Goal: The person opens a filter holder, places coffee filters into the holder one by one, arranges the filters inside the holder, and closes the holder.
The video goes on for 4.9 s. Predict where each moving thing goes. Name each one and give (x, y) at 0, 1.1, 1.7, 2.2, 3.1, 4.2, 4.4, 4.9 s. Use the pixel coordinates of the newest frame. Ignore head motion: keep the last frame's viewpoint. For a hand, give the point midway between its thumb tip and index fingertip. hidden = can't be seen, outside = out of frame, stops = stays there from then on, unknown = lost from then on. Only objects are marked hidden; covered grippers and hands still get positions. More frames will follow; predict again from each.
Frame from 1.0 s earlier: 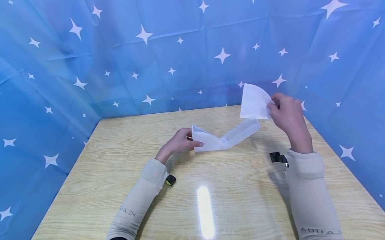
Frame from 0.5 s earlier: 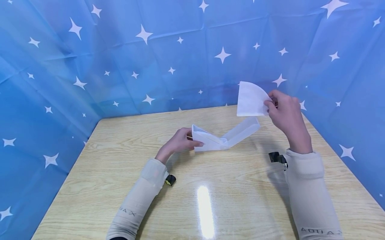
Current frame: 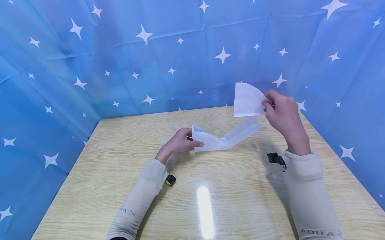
white paper coffee filter: (248, 101) (232, 109) (224, 114) (220, 117) (217, 119) (213, 122) (212, 123) (210, 124)
right hand: (268, 100) (251, 105) (243, 111) (238, 112) (236, 114) (230, 118) (229, 119) (226, 121)

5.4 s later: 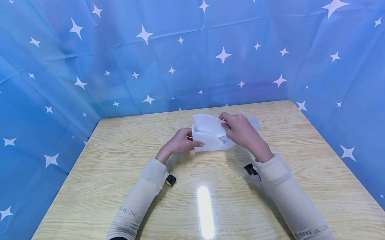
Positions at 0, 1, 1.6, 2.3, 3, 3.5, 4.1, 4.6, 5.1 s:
white paper coffee filter: (209, 125) (207, 128) (207, 128) (206, 129) (205, 130) (205, 130) (204, 130) (204, 131) (204, 134)
right hand: (225, 123) (224, 128) (223, 130) (222, 132) (222, 135) (223, 136) (219, 133) (219, 136) (219, 138)

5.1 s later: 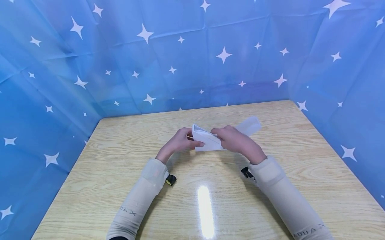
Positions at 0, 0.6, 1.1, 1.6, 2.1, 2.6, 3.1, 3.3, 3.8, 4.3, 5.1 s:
translucent plastic filter holder with hinged lid: (214, 143) (214, 143) (215, 142) (217, 141) (221, 141) stops
right hand: (219, 138) (218, 139) (220, 137) (224, 130) (238, 117) (252, 115) (255, 122) (256, 124) (256, 125) (255, 124) (253, 123)

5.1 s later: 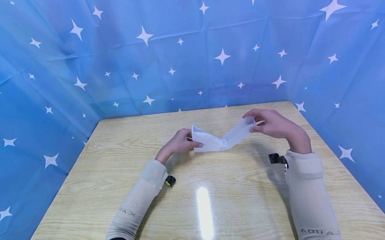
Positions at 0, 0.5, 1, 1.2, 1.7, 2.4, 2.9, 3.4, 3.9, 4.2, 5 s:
right hand: (252, 124) (251, 124) (250, 124) (250, 123) (248, 123) (246, 122) (244, 122) (244, 122) (243, 121) (242, 121) (239, 120)

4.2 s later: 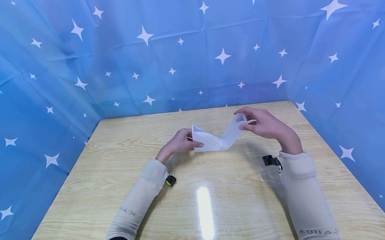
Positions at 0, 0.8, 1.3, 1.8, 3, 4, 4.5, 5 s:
right hand: (242, 121) (240, 120) (239, 120) (237, 121) (233, 122) (228, 123) (227, 124) (226, 125)

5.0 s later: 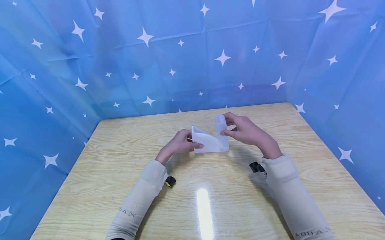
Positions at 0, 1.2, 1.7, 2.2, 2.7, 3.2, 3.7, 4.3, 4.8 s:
right hand: (225, 126) (223, 128) (222, 131) (221, 132) (221, 133) (220, 133) (218, 134) stops

